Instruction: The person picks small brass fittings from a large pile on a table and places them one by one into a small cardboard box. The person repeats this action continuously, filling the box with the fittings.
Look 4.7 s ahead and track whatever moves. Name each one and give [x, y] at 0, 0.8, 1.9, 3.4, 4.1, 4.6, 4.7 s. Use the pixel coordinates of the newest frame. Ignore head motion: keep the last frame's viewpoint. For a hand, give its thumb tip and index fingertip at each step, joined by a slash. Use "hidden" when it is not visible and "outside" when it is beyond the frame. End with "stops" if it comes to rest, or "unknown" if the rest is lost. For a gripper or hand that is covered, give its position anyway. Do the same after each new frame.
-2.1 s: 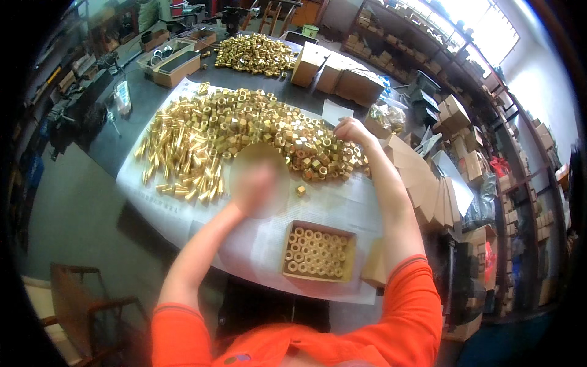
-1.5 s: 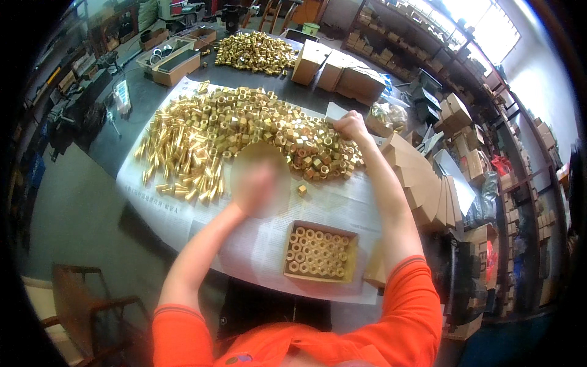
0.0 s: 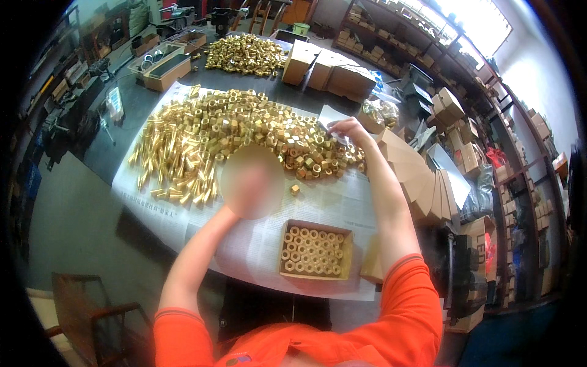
white paper sheet: [332, 122] [328, 120] [333, 214] [317, 253] stops
right hand: [336, 130]/[329, 129] [340, 125]/[338, 122] [379, 252]/[369, 231] [329, 289]/[325, 257] [297, 275]/[290, 240] [294, 273]/[291, 239] [294, 268]/[294, 234]

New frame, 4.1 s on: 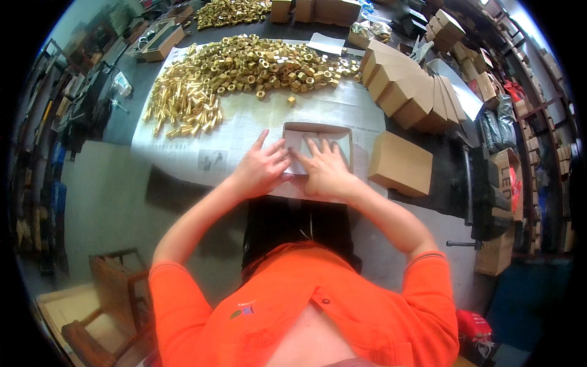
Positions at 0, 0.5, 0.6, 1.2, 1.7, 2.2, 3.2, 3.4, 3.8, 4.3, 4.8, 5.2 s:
brass hex nut: [292, 101] [292, 101] [292, 101] [292, 101] [292, 101] [292, 101] [292, 101] [291, 96] [279, 99] [340, 139] hidden hidden
left hand: [289, 177]/[287, 162] [287, 177]/[283, 167] [286, 177]/[283, 168] [285, 175]/[283, 172] [285, 176]/[283, 172] [285, 176]/[283, 172] [282, 106]/[280, 98] [293, 105]/[290, 97] [280, 107]/[280, 100] [333, 145]/[332, 139] [336, 146]/[338, 141] [336, 146]/[341, 140]
right hand: [305, 183]/[295, 150] [302, 181]/[294, 148] [301, 176]/[297, 143] [307, 185]/[298, 166] [315, 188]/[299, 160] [317, 175]/[317, 143] [333, 182]/[325, 160] [380, 178]/[376, 160] [412, 159]/[409, 150] stops

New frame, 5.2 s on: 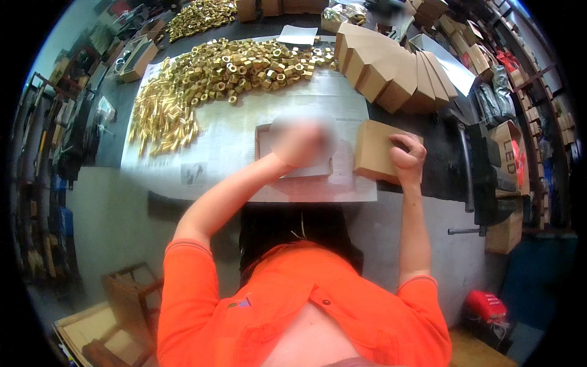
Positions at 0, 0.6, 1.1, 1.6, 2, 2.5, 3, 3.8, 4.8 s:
brass hex nut: hidden hidden [256, 97] [253, 111] [258, 105] [309, 133] stops
brass hex nut: [233, 99] [233, 99] [233, 99] [233, 99] [233, 99] [233, 99] [233, 99] [239, 98] [300, 132]
left hand: [318, 141]/[322, 134] [269, 89]/[264, 82] [263, 97]/[259, 99] [257, 114]/[253, 110] [261, 111]/[260, 108] [307, 138]/[308, 132] [292, 121]/[293, 115] [243, 104]/[243, 99] [286, 120]/[285, 113]

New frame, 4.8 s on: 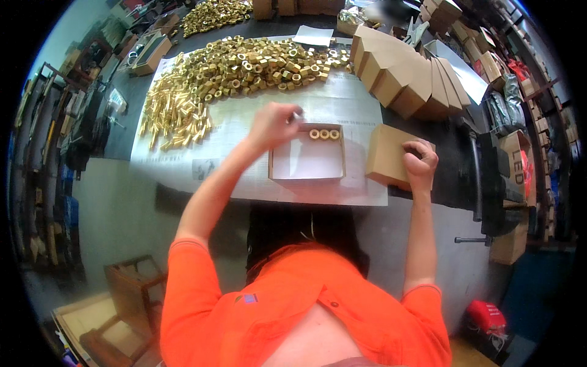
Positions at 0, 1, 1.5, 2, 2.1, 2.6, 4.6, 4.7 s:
brass hex nut: hidden [258, 111] [257, 110] [301, 138] stops
left hand: [299, 121]/[298, 114] [262, 99]/[256, 106] [260, 114]/[256, 110] [298, 141]/[297, 137] [299, 142]/[298, 137] [303, 137]/[301, 130] [241, 118]/[237, 115] [242, 117]/[238, 115]

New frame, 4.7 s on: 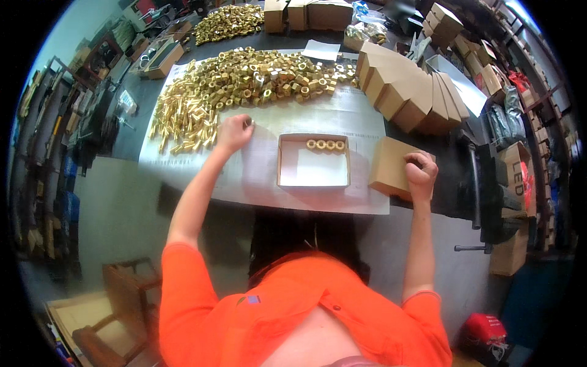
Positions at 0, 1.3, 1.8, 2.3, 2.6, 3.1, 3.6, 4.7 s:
brass hex nut: [249, 122] [303, 144] stops
brass hex nut: hidden hidden [255, 101] [290, 123] [286, 138] [293, 146] stops
left hand: [253, 126]/[249, 123] [280, 115]/[278, 113] [263, 101]/[257, 101] [261, 111]/[259, 105] [284, 141]/[284, 137] [293, 150]/[291, 146] [285, 122]/[282, 118] [269, 128]/[269, 122]

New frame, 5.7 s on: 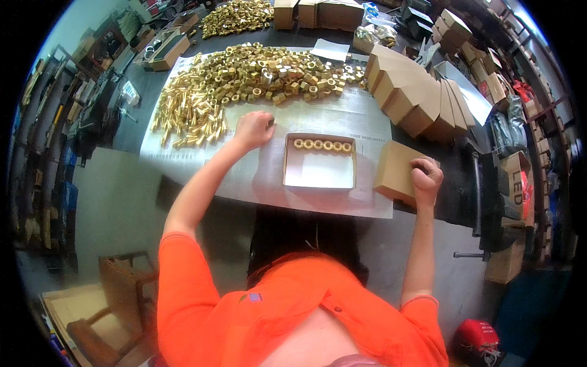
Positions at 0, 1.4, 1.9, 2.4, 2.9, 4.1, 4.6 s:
brass hex nut: [271, 122] [289, 151] [292, 151] [292, 151] [292, 151] hidden hidden
brass hex nut: hidden hidden hidden [272, 107] [277, 99] [303, 153] [304, 152]
left hand: [273, 126]/[269, 124] [291, 154]/[291, 146] [275, 105]/[273, 96] [274, 108]/[269, 104] [278, 95]/[274, 96] [302, 155]/[300, 152] [305, 155]/[299, 154]

